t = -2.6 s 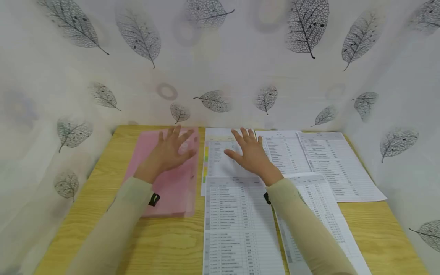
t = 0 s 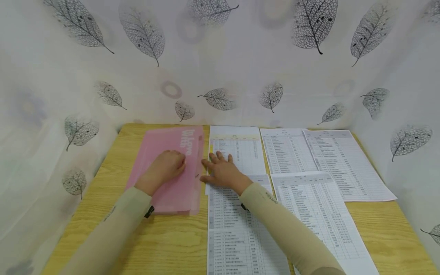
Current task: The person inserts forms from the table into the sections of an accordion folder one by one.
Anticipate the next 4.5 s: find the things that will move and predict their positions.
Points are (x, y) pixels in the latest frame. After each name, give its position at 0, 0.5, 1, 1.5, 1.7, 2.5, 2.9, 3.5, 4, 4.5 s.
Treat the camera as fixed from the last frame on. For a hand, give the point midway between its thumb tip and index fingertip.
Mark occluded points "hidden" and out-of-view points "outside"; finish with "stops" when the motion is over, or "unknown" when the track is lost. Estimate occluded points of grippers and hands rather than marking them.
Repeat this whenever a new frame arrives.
left hand: (181, 165) (186, 155) (183, 158) (181, 160) (183, 158) (188, 153) (192, 150) (184, 147) (178, 144) (174, 143)

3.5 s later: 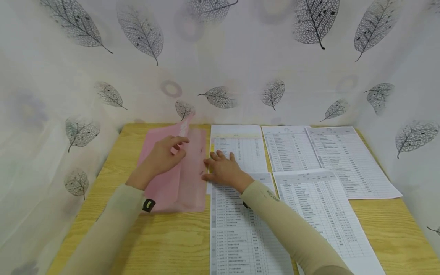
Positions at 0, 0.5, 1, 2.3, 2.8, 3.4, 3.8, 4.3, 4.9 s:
left hand: (185, 146) (179, 144) (175, 143) (168, 140) (157, 136) (156, 136) (160, 136) (159, 136) (164, 137)

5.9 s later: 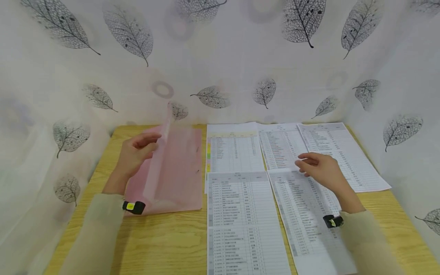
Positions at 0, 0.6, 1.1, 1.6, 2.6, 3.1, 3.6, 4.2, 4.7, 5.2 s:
white printed form: (318, 215) (318, 215) (318, 215) (317, 216) (321, 209) (321, 201) (315, 194) (310, 182) (299, 172) (276, 160)
right hand: (297, 161) (331, 171) (342, 180) (339, 184) (342, 177) (344, 177) (341, 178) (341, 172) (326, 162) (302, 148)

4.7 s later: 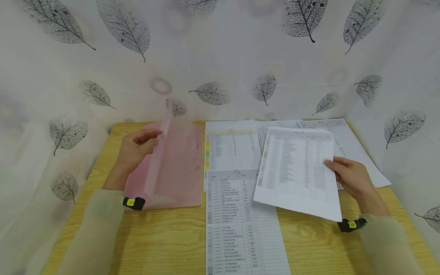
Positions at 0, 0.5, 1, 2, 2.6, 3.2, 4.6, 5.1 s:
white printed form: (298, 170) (275, 158) (256, 151) (228, 146) (213, 145) (199, 148) (182, 153) (180, 153)
right hand: (326, 159) (302, 145) (282, 135) (254, 127) (240, 126) (223, 127) (201, 139) (199, 141)

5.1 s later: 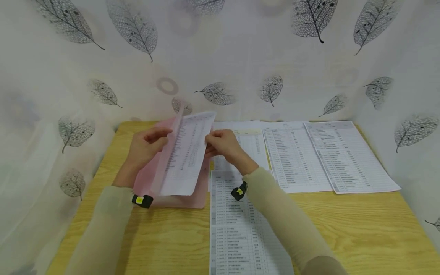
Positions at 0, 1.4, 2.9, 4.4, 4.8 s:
white printed form: (185, 153) (193, 147) (192, 144) (189, 145) (188, 146)
right hand: (205, 142) (216, 137) (211, 129) (201, 134) (200, 136)

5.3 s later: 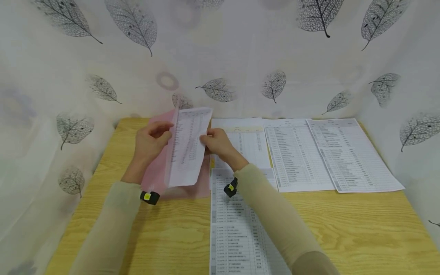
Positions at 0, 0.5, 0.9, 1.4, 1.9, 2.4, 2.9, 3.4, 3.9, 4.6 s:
white printed form: (187, 146) (186, 144) (185, 144) (188, 143) (185, 143) (180, 144) (181, 147) (183, 143) (180, 144) (176, 146)
right hand: (199, 137) (199, 133) (197, 133) (201, 130) (196, 131) (189, 133) (193, 135) (193, 130) (188, 133) (183, 134)

